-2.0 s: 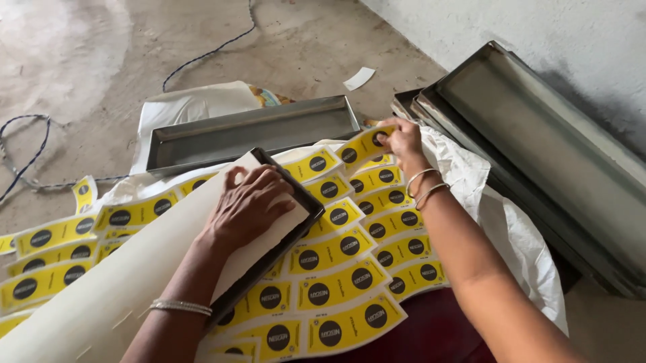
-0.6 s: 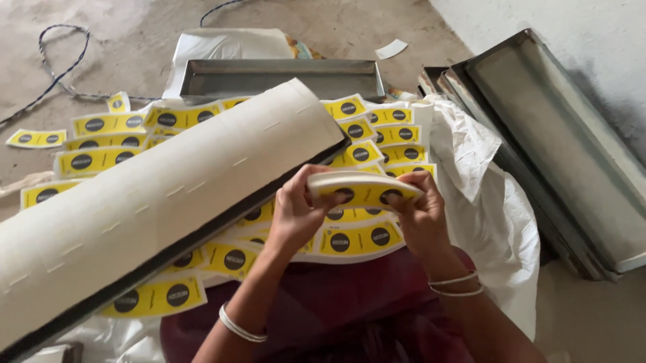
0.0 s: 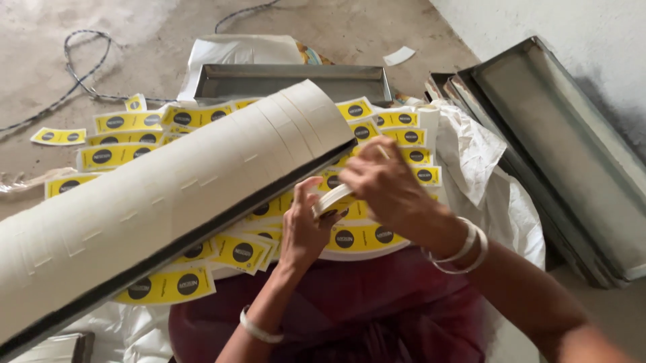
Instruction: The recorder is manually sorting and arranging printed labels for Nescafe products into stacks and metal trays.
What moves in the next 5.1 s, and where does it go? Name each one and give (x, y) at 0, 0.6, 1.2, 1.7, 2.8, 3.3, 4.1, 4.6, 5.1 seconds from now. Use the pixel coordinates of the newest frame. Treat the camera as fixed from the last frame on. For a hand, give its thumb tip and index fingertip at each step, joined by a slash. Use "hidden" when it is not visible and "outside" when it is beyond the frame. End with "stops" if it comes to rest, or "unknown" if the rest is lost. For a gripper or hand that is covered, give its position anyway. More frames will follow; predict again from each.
metal tray filled with labels: (164, 204) (164, 204) (155, 188) (171, 185) (182, 179) (186, 183) (176, 206) (176, 206) (167, 219)
stack of yellow Nescafe labels: (348, 184) (346, 192) (380, 150) (387, 136) (330, 114) (330, 114) (332, 127) stops
left hand: (339, 213)/(317, 177) (350, 224)/(302, 152) (320, 102)/(331, 84) (329, 125)/(332, 116) (322, 122)/(318, 103) (318, 113)/(320, 93) (311, 91)/(305, 90) (295, 83)/(298, 89) (306, 116)/(313, 110)
right hand: (365, 188)/(347, 182) (359, 206)/(355, 187) (349, 164)/(343, 156) (390, 142)/(391, 134) (325, 108)/(331, 111) (324, 111)/(326, 110) (348, 152)/(344, 135) (350, 146)/(344, 121) (337, 121)/(329, 105)

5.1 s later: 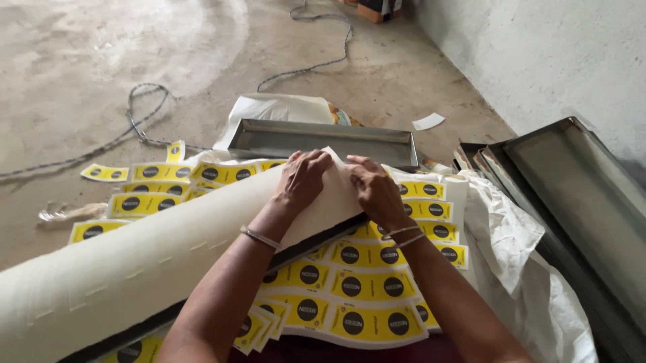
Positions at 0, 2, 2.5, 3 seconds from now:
metal tray filled with labels: (170, 262) (201, 289) outside outside
left hand: (322, 168)/(329, 163) outside outside outside

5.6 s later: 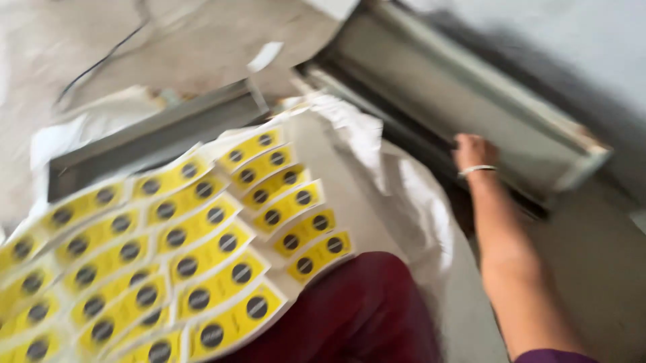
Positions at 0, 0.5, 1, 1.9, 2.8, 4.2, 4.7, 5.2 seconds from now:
empty metal tray: (459, 106) hidden hidden (325, 155) stops
stack of yellow Nescafe labels: (320, 255) (320, 255) (320, 255) (320, 255) (497, 290) (529, 302) (551, 303) (546, 290)

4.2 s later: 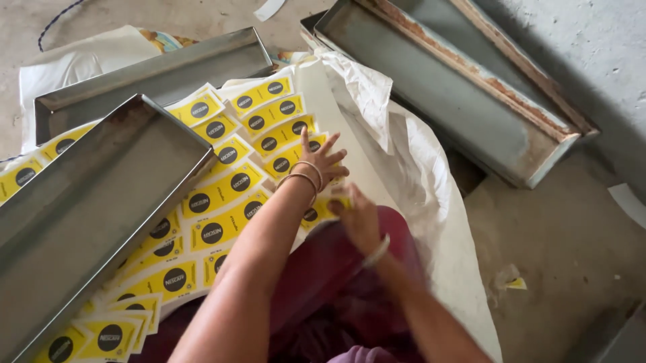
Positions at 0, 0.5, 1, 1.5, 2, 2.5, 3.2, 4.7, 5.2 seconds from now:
stack of yellow Nescafe labels: (323, 209) (329, 201) (318, 196) (376, 236) (176, 264) (183, 243) (183, 243) hidden hidden
stack of yellow Nescafe labels: hidden hidden hidden (296, 178) (296, 178) (305, 177) (306, 188) (215, 247) (212, 247)
stack of yellow Nescafe labels: hidden hidden hidden hidden (315, 206) (315, 206) (315, 206) (315, 206) (326, 198)
left hand: (338, 176)/(345, 168) (336, 175)/(352, 160) (313, 216)/(341, 159) (295, 222)/(296, 184) (142, 232)/(132, 213) (309, 153)/(326, 131) (302, 171)/(330, 136) (228, 281)/(202, 207) (333, 170)/(335, 165)
right hand: (330, 204)/(336, 190) (338, 188)/(340, 174) (301, 187)/(299, 147) (387, 208)/(384, 209) (221, 207)/(230, 190) (324, 163)/(329, 159) (312, 191)/(322, 181) (336, 179)/(339, 167) (346, 190)/(346, 179)

